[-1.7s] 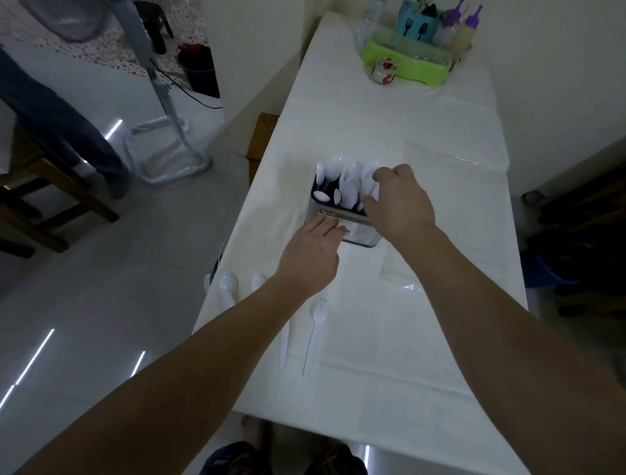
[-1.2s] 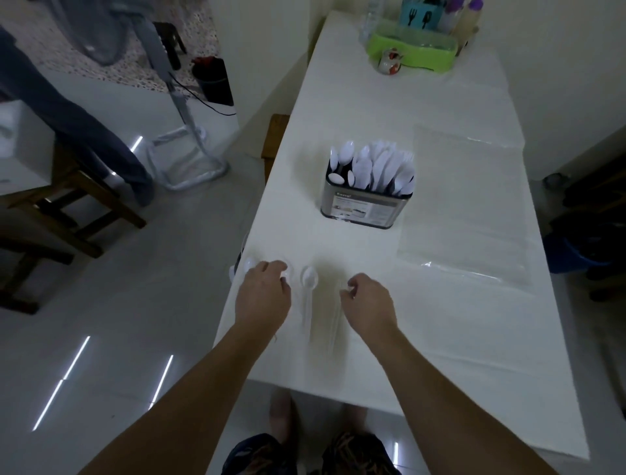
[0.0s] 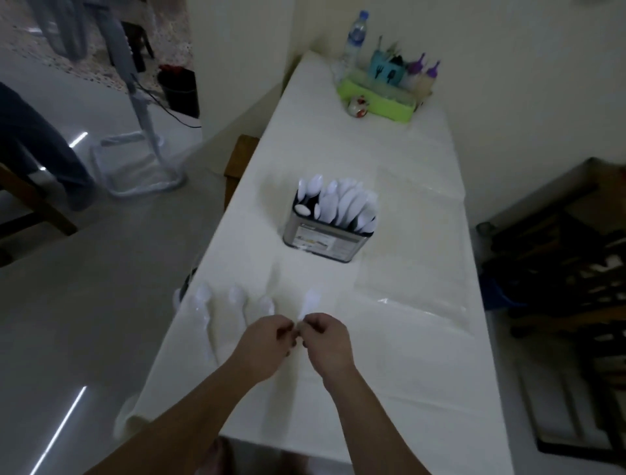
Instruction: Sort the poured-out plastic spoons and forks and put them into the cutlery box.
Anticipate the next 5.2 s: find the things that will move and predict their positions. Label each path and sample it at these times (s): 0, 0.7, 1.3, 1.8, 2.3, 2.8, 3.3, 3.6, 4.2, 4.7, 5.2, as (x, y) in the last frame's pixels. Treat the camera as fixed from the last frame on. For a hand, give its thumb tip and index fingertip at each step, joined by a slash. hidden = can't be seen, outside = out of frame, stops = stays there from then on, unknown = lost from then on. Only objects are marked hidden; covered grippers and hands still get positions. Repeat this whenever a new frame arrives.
white plastic fork: (308, 309) (398, 208) (370, 226) hidden hidden hidden hidden hidden hidden hidden hidden
white plastic spoon: (207, 333) (207, 333) (207, 333) (207, 333) (207, 333) (208, 321) (207, 305) (216, 303) (191, 307) (181, 313) (170, 314)
white plastic spoon: (241, 309) (241, 309) (241, 309) (241, 309) (241, 309) (243, 311) (230, 303) (216, 307) hidden hidden hidden
white plastic spoon: (266, 308) (266, 308) (266, 308) (266, 308) (266, 308) (266, 308) (266, 308) (266, 308) (202, 311) (156, 309) (161, 312)
left hand: (291, 330)/(296, 343) (334, 252)/(341, 227) (326, 265)/(329, 235) (271, 257)/(284, 244) (183, 325)/(180, 332) (207, 331)/(201, 348) (208, 319)/(209, 321) (218, 314)/(223, 326) (191, 319)/(197, 322) (183, 323)/(191, 330) (172, 316)/(181, 319)
right hand: (301, 330)/(297, 336) (419, 200)/(414, 201) (377, 228)/(378, 233) (351, 256)/(353, 256) (262, 330)/(266, 333) (244, 337)/(250, 336) (237, 337)/(242, 351) (213, 332)/(220, 356) (221, 335)/(227, 337) (180, 323)/(186, 339) (217, 323)/(223, 320)

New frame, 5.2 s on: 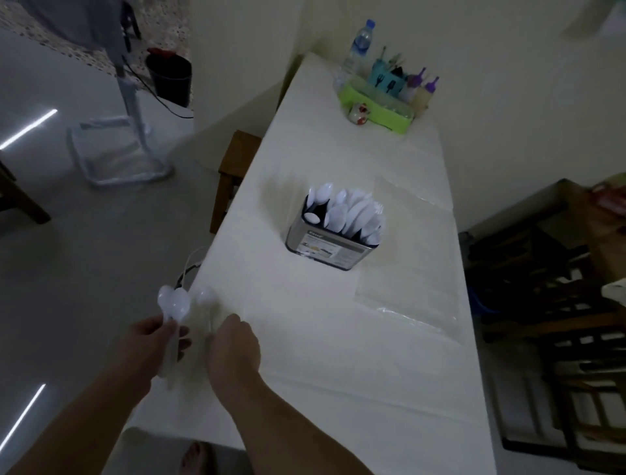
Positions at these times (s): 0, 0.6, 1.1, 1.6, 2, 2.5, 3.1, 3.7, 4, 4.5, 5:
white plastic spoon: (168, 318) (164, 317) (209, 309) (275, 301) (296, 304) (333, 294) (348, 271) (350, 171) (329, 195) (318, 208) (315, 205)
white plastic spoon: (207, 311) (204, 317) (224, 302) hidden hidden hidden hidden hidden hidden hidden hidden
left hand: (174, 323)/(183, 325) (172, 326)/(178, 328) (211, 318)/(219, 327) (272, 313)/(282, 325) (292, 316)/(303, 314) (322, 307)/(330, 292) (332, 281)/(338, 284) (317, 243)/(314, 225) (317, 247)/(315, 223) (313, 254)/(314, 224) (313, 254)/(312, 224)
right hand: (222, 331)/(227, 327) (220, 346)/(220, 340) (218, 330)/(221, 342) (272, 328)/(276, 343) (313, 292)/(324, 294) (349, 290)/(345, 288) (373, 263)/(365, 258) (382, 141)/(370, 138) (356, 173)/(340, 166) (329, 201)/(322, 194) (319, 201)/(318, 186)

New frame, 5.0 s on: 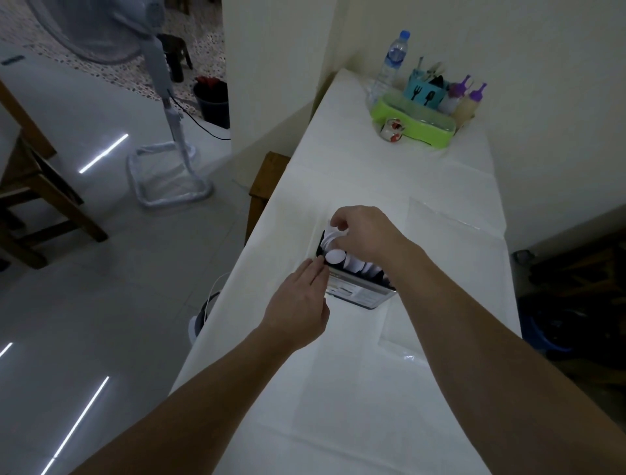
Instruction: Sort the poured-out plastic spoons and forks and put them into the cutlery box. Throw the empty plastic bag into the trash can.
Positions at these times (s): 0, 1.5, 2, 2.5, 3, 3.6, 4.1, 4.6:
clear plastic bag: (455, 279) (455, 279) (455, 279) (455, 279) (454, 302) (473, 329) (499, 309) (465, 331)
left hand: (326, 299)/(326, 264) (406, 385)/(413, 350) (445, 354)/(440, 324) (409, 302)/(414, 279) (404, 292)/(407, 284) (415, 324)/(419, 317) (427, 309)/(426, 320) (409, 319)/(404, 319)
right hand: (332, 241)/(333, 223) (517, 431)/(540, 403) (506, 380)/(510, 355) (522, 345)/(505, 317) (511, 352)/(497, 337) (542, 371)/(534, 360) (562, 362)/(550, 366) (527, 377)/(523, 384)

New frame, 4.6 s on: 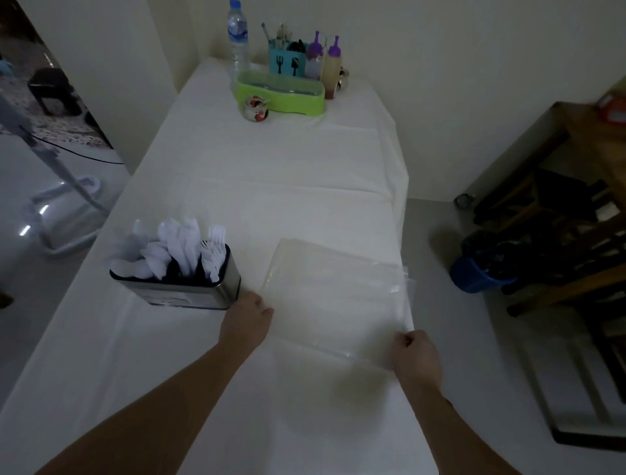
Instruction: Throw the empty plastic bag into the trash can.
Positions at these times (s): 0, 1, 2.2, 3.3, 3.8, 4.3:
clear plastic bag: (335, 304) (348, 332) (509, 451) (451, 459) (448, 467) (440, 455)
left hand: (268, 309)/(262, 310) (290, 327)/(279, 329) (470, 403)/(466, 391) (442, 470)/(439, 456) outside/(439, 469) outside/(432, 462)
right hand: (403, 334)/(404, 342) (424, 388)/(422, 396) outside outside outside outside

